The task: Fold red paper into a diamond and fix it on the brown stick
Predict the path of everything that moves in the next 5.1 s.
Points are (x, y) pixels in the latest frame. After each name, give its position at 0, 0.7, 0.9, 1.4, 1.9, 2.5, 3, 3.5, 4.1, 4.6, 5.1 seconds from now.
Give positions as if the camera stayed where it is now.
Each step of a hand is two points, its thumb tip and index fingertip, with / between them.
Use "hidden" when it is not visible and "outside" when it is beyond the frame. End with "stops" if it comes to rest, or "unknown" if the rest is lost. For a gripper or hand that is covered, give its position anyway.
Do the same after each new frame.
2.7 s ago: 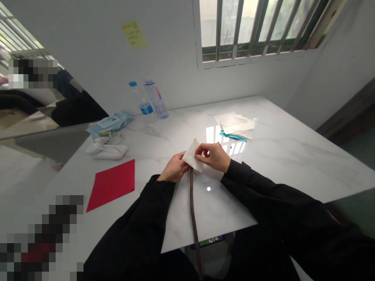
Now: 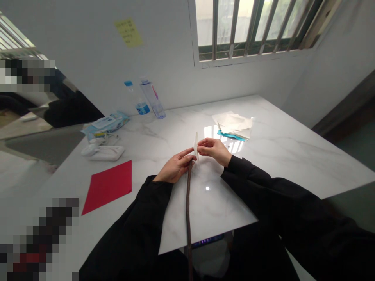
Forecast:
white paper sheet: (196, 148) (197, 146) (198, 145) (198, 146) (199, 145) (194, 155) (180, 145) (183, 146) (194, 154) (196, 153) (197, 155)
brown stick: (188, 219) (187, 218) (184, 219) (181, 219) (181, 220) (167, 225) (177, 215) (174, 217) (165, 223) (165, 226) (166, 226)
left hand: (195, 156)/(197, 149) (194, 154)/(197, 144) (195, 155)/(198, 143) (198, 157)/(199, 143) (197, 157)/(198, 144) (198, 154)/(193, 157) (178, 145)/(174, 150) (181, 146)/(177, 149) (192, 156)/(190, 150) (193, 160)/(187, 143) (196, 163)/(191, 141)
right hand: (196, 149)/(199, 146) (198, 145)/(199, 142) (199, 145)/(200, 141) (200, 144)/(201, 141) (200, 145)/(201, 141) (197, 153)/(196, 151) (203, 149)/(201, 148) (198, 142)/(199, 143) (198, 145)/(198, 137) stops

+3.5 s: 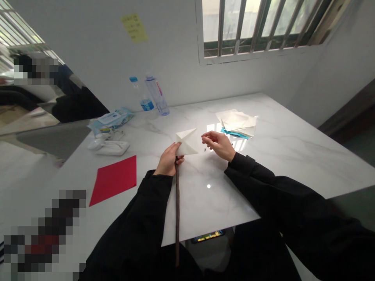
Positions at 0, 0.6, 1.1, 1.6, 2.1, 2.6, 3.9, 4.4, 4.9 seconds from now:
white paper sheet: (186, 142) (197, 150) (199, 149) (201, 152) (200, 148) (193, 149) (190, 144) stops
brown stick: (178, 211) (169, 216) (168, 219) (169, 219) (169, 219) (172, 216) (174, 214) (172, 213) (173, 210)
left hand: (184, 142)/(181, 145) (196, 152)/(193, 146) (196, 156)/(191, 139) (199, 159)/(195, 137) (193, 155)/(190, 140) (187, 140)/(186, 144) (186, 139)/(183, 149) (190, 142)/(187, 148) (189, 141)/(184, 149)
right hand: (202, 138)/(202, 139) (202, 141)/(201, 133) (202, 139)/(202, 133) (201, 139)/(200, 135) (202, 138)/(202, 134) (202, 146)/(199, 137) (198, 143)/(198, 134) (197, 145)/(202, 129) (204, 141)/(200, 134)

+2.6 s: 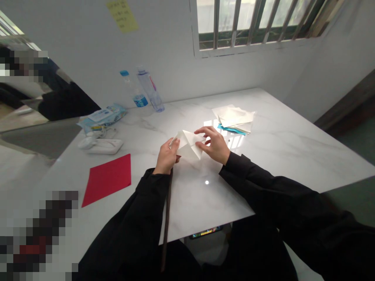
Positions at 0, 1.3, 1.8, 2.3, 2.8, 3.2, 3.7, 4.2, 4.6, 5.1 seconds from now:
white paper sheet: (189, 147) (185, 142) (188, 143) (187, 141) (193, 144) (199, 143) (202, 144) (191, 148) (187, 145) (191, 142)
brown stick: (168, 215) (170, 213) (168, 213) (169, 209) (162, 210) (161, 209) (161, 209) (162, 209) (163, 209) (162, 215)
left hand: (183, 138)/(182, 142) (181, 136)/(178, 147) (185, 139)/(183, 146) (184, 138)/(179, 147) (189, 142)/(186, 145) (194, 152)/(191, 146) (195, 156)/(194, 149) unknown
right hand: (198, 143)/(195, 134) (194, 140)/(193, 131) (193, 143)/(198, 126) (200, 139)/(196, 131) (204, 125)/(206, 132) (211, 119)/(210, 124) (212, 117)/(210, 122) (203, 129)/(204, 131) (193, 145)/(200, 124) (200, 131)/(201, 137)

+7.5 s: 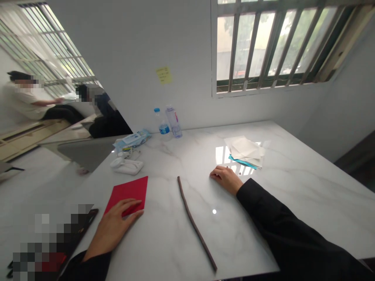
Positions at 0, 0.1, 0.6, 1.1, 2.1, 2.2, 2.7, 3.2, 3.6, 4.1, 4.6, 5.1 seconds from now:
red paper sheet: (128, 196) (128, 196) (128, 196) (152, 151) (206, 160) (208, 162) (209, 181) (209, 170) (208, 165) (200, 166) (192, 162) (211, 183)
left hand: (142, 209)/(141, 204) (141, 208)/(142, 206) (143, 207)/(142, 208) (138, 153)/(136, 157) (188, 160)/(188, 162) (188, 161)/(191, 162) (193, 161)/(197, 165) (204, 171)/(198, 161) (202, 168)/(202, 158) (193, 166)/(191, 158) (187, 164)/(183, 156) (203, 178)/(204, 159)
right hand: (213, 176)/(211, 178) (213, 175)/(211, 177) (215, 174)/(212, 174) (216, 173)/(215, 173) (229, 157)/(225, 153) (231, 148)/(226, 146) (212, 168)/(213, 159) (218, 166)/(222, 155) (218, 164)/(222, 160) (218, 168)/(210, 162) (220, 171)/(216, 163) (228, 167)/(223, 167)

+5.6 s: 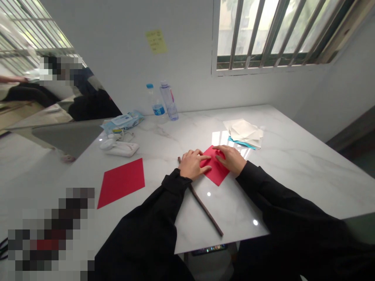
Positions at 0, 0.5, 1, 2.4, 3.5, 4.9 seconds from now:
red paper sheet: (214, 165) (212, 166) (210, 164) (210, 164) (216, 157) (215, 161)
left hand: (210, 167)/(211, 158) (209, 166)/(209, 158) (205, 165)/(204, 149) (206, 166)/(203, 145) (206, 168)/(213, 165) (210, 168)/(211, 165)

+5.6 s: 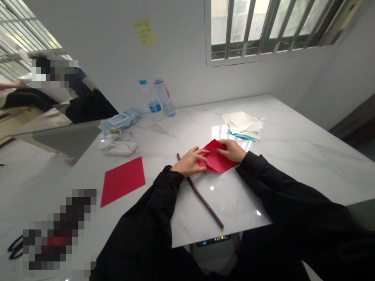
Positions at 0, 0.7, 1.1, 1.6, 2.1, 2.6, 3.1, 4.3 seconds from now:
left hand: (206, 169)/(209, 169) (210, 168)/(209, 168) (210, 166)/(210, 165) (211, 166)/(209, 165) (210, 162)/(206, 164) (210, 159)/(207, 161) (210, 160)/(205, 162) (208, 159)/(209, 151)

